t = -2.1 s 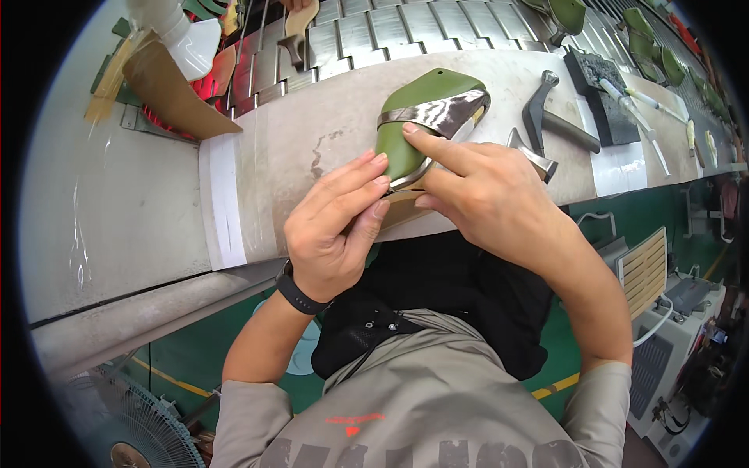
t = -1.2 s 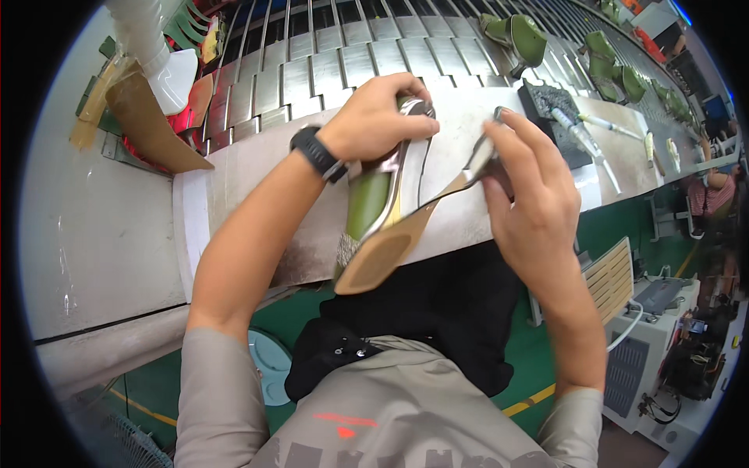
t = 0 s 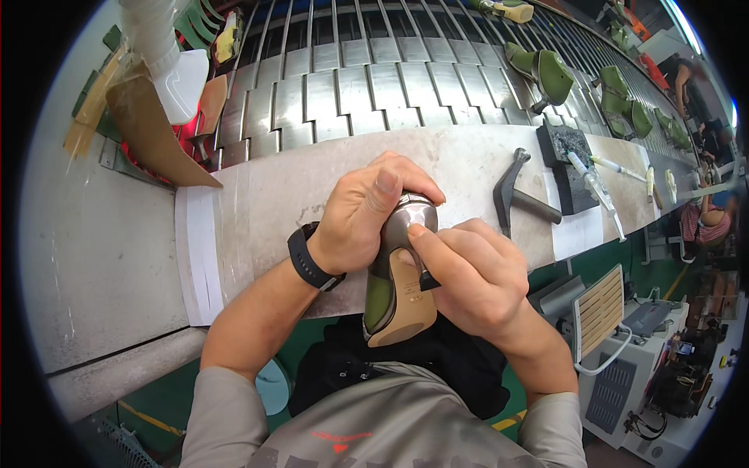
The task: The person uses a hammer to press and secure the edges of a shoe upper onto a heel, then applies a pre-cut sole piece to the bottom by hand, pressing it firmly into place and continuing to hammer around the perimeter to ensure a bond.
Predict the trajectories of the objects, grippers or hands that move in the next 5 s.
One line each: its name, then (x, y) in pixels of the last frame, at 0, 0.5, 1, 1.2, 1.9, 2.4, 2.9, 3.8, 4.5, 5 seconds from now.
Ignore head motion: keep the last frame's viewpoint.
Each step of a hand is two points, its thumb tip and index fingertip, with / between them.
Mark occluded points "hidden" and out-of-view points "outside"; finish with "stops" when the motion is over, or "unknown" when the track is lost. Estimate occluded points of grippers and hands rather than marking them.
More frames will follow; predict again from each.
green-lasted high-heel shoe with metallic straps and tan sole: (400, 269) (411, 242) (409, 249) (408, 248) (412, 245) (401, 216) (384, 267) (391, 266) (394, 266) (413, 256)
left hand: (393, 167)/(434, 197) (438, 126)/(434, 142) (448, 131)/(436, 143) (442, 129)/(433, 138) (447, 126)/(436, 136) (353, 181)/(338, 145) (387, 308)/(373, 247) (384, 295)/(381, 263) (382, 292)/(377, 279) (401, 286)/(414, 223)
right hand: (420, 255)/(419, 225) (425, 185)/(434, 169) (414, 190)/(429, 172) (422, 201)/(443, 199) (428, 233)/(454, 235) (407, 213)/(439, 192) (402, 277)/(408, 229) (415, 294)/(430, 283) (414, 286)/(432, 279) (443, 282)/(450, 262)

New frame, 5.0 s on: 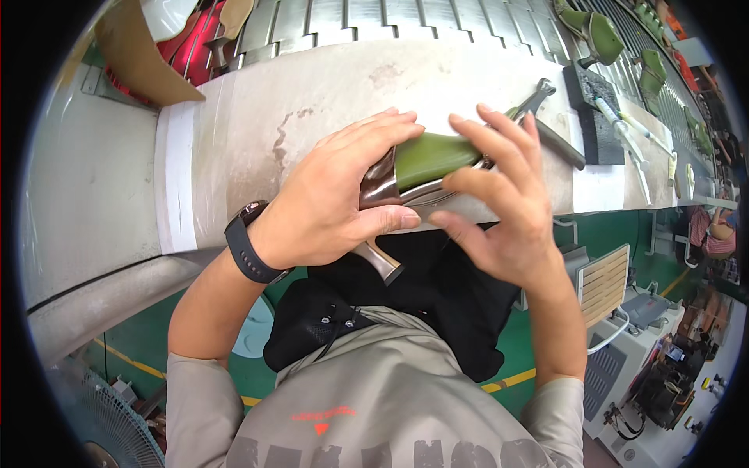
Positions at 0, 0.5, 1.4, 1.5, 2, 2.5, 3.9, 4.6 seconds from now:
green-lasted high-heel shoe with metallic straps and tan sole: (412, 170) (437, 156) (463, 161) (460, 161) (461, 163) (463, 159) (435, 164) (421, 162)
cobbler's hammer: (541, 123) (536, 123) (557, 203) (562, 186) (586, 121) (511, 254) (435, 285) (487, 259)
left hand: (395, 208)/(416, 129) (415, 193)/(424, 121) (434, 199)/(495, 105) (431, 202)/(492, 106) (431, 203)/(488, 105) (437, 198)/(492, 103) (428, 153)/(439, 117) (423, 136)/(430, 104)
right hand: (446, 208)/(458, 180) (521, 125)/(533, 95) (520, 204)/(530, 170) (521, 190)/(535, 156) (548, 114)/(546, 100) (459, 240)/(483, 200) (398, 261)/(413, 229) (444, 227)/(465, 196)

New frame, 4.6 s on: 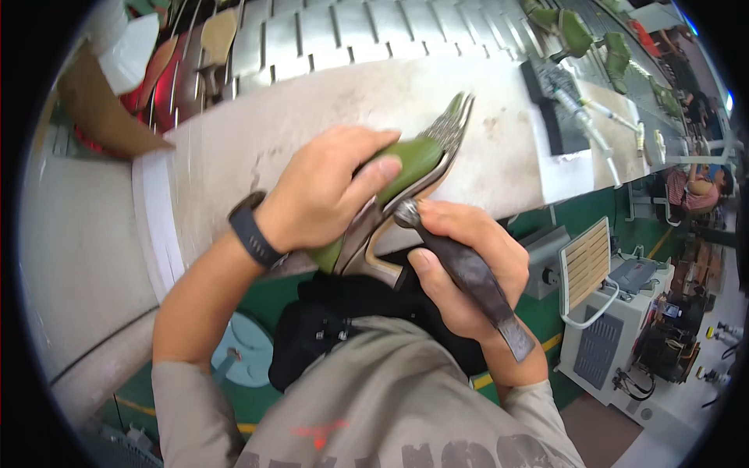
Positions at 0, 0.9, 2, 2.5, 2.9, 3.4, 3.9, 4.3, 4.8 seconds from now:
green-lasted high-heel shoe with metallic straps and tan sole: (392, 187) (409, 165) (357, 221) (342, 201) (334, 197) (338, 196) (337, 194) (339, 192) (339, 201)
cobbler's hammer: (466, 271) (515, 118) (588, 369) (462, 288) (466, 287) (445, 375) (476, 264) (478, 277) (459, 178)
left hand: (391, 163)/(393, 128) (418, 190)/(418, 103) (468, 315)/(499, 281) (387, 268)/(357, 246) (370, 267)/(369, 252) (374, 261)/(373, 246) (373, 261)/(371, 244) (375, 271)/(373, 256) (383, 290)/(382, 275)
right hand: (423, 246)/(437, 217) (492, 92)/(488, 90) (541, 406)/(550, 337) (447, 283)/(437, 258) (429, 303)/(429, 259) (405, 361)/(399, 337) (431, 264)/(434, 228) (433, 288)/(435, 248) (417, 203)/(411, 181)

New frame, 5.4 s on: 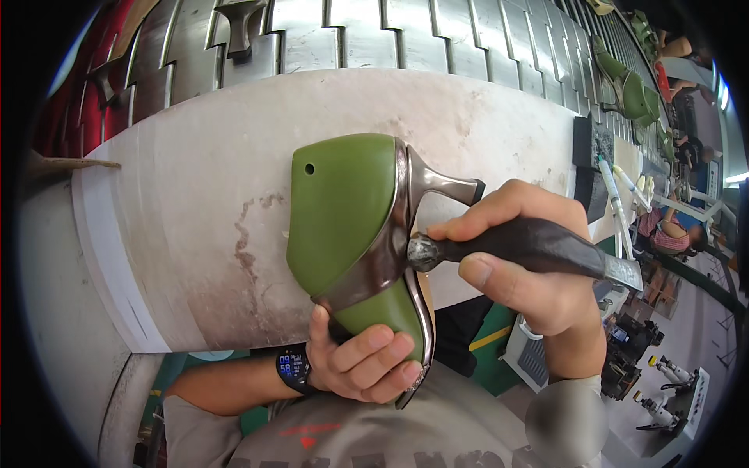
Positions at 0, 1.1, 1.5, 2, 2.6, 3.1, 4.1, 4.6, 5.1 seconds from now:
green-lasted high-heel shoe with metallic straps and tan sole: (369, 252) (362, 259) (359, 263) (367, 252) (331, 294) outside (531, 22) stops
cobbler's hammer: (527, 248) (579, 394) (523, 352) (519, 299) (531, 186) stops
tan sole piece with heel: (239, 21) (239, 21) (239, 21) (239, 21) (239, 21) (239, 21) (239, 21) (239, 21) outside
left hand: (405, 362)/(414, 360) (398, 326)/(396, 340) (397, 326)/(392, 340) (405, 319)/(404, 327) (163, 399)/(198, 306) (315, 276)/(306, 233) (412, 271)/(442, 221) (401, 264)/(425, 218) outside
right hand: (472, 270)/(460, 231) (604, 412)/(584, 390) (529, 340)/(511, 328) (513, 259)/(511, 237) (526, 282)/(464, 244) (559, 28)/(559, 19) (348, 359)/(327, 328) (410, 273)/(435, 253) (431, 273)/(453, 257)

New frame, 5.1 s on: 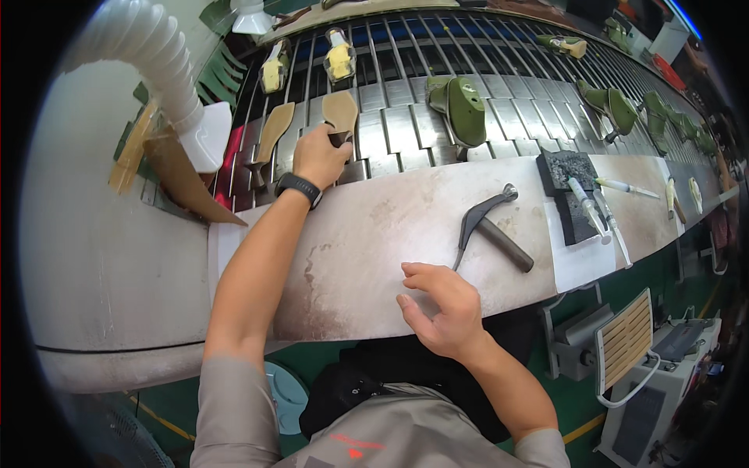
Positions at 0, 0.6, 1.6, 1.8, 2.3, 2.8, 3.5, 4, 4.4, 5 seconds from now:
tan sole piece with heel: (339, 119) (439, 155) (438, 193) (448, 212) (469, 194) (484, 172) (478, 129) (442, 199) (435, 201) (429, 202)
green shoe last with metallic upper: (338, 56) (336, 60) (306, 158) (328, 232) (343, 249) (341, 250) (343, 249) (323, 253) (315, 253) (316, 252)
left hand: (354, 143)/(339, 132) (342, 82)/(318, 65) (304, 210)/(276, 168) (304, 265)/(275, 226) (311, 280)/(281, 246) (308, 285)/(278, 249) (318, 288)/(284, 256) (290, 295)/(260, 272) (283, 293)/(254, 272) (280, 291)/(250, 271)
right hand: (407, 290)/(416, 275) (397, 210)/(408, 170) (384, 226)/(391, 208) (400, 253)/(411, 224) (433, 242)/(432, 227) (429, 221)/(434, 208) (477, 162)/(483, 140) (389, 254)/(406, 252) (397, 240)/(420, 265) (390, 242)/(415, 264)

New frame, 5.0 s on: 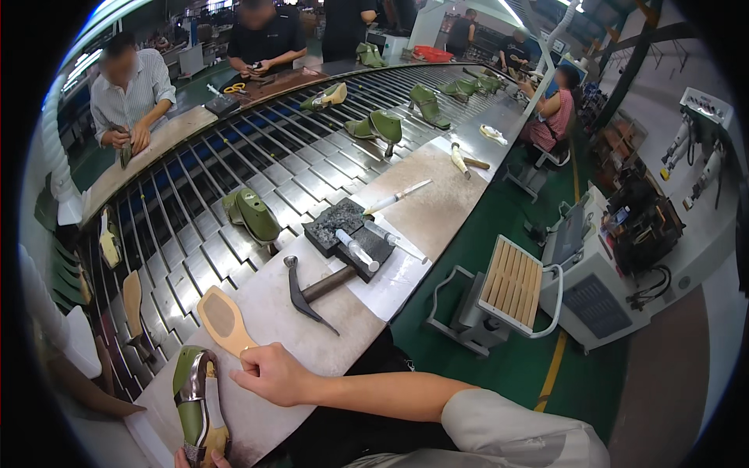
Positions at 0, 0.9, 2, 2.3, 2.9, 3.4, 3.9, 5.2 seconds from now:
tan sole piece with heel: (228, 328) (236, 334) (339, 388) (326, 402) (245, 462) (243, 462) (249, 440) (235, 396)
green shoe last with metallic upper: (201, 404) (174, 421) (194, 407) (200, 410) (189, 453) (193, 449) (201, 434) (204, 423)
left hand: (203, 447)/(173, 444) (147, 455)/(129, 436) (132, 371)/(138, 331) (134, 370)/(148, 328) outside/(197, 399) outside/(199, 406) (241, 467)/(201, 376) (194, 420)/(168, 331)
right hand: (231, 368)/(260, 373) (243, 373)/(267, 376) (338, 402)/(327, 405) (335, 413)/(325, 414) outside/(279, 466) outside (277, 447)/(279, 456) (254, 389)/(247, 390)

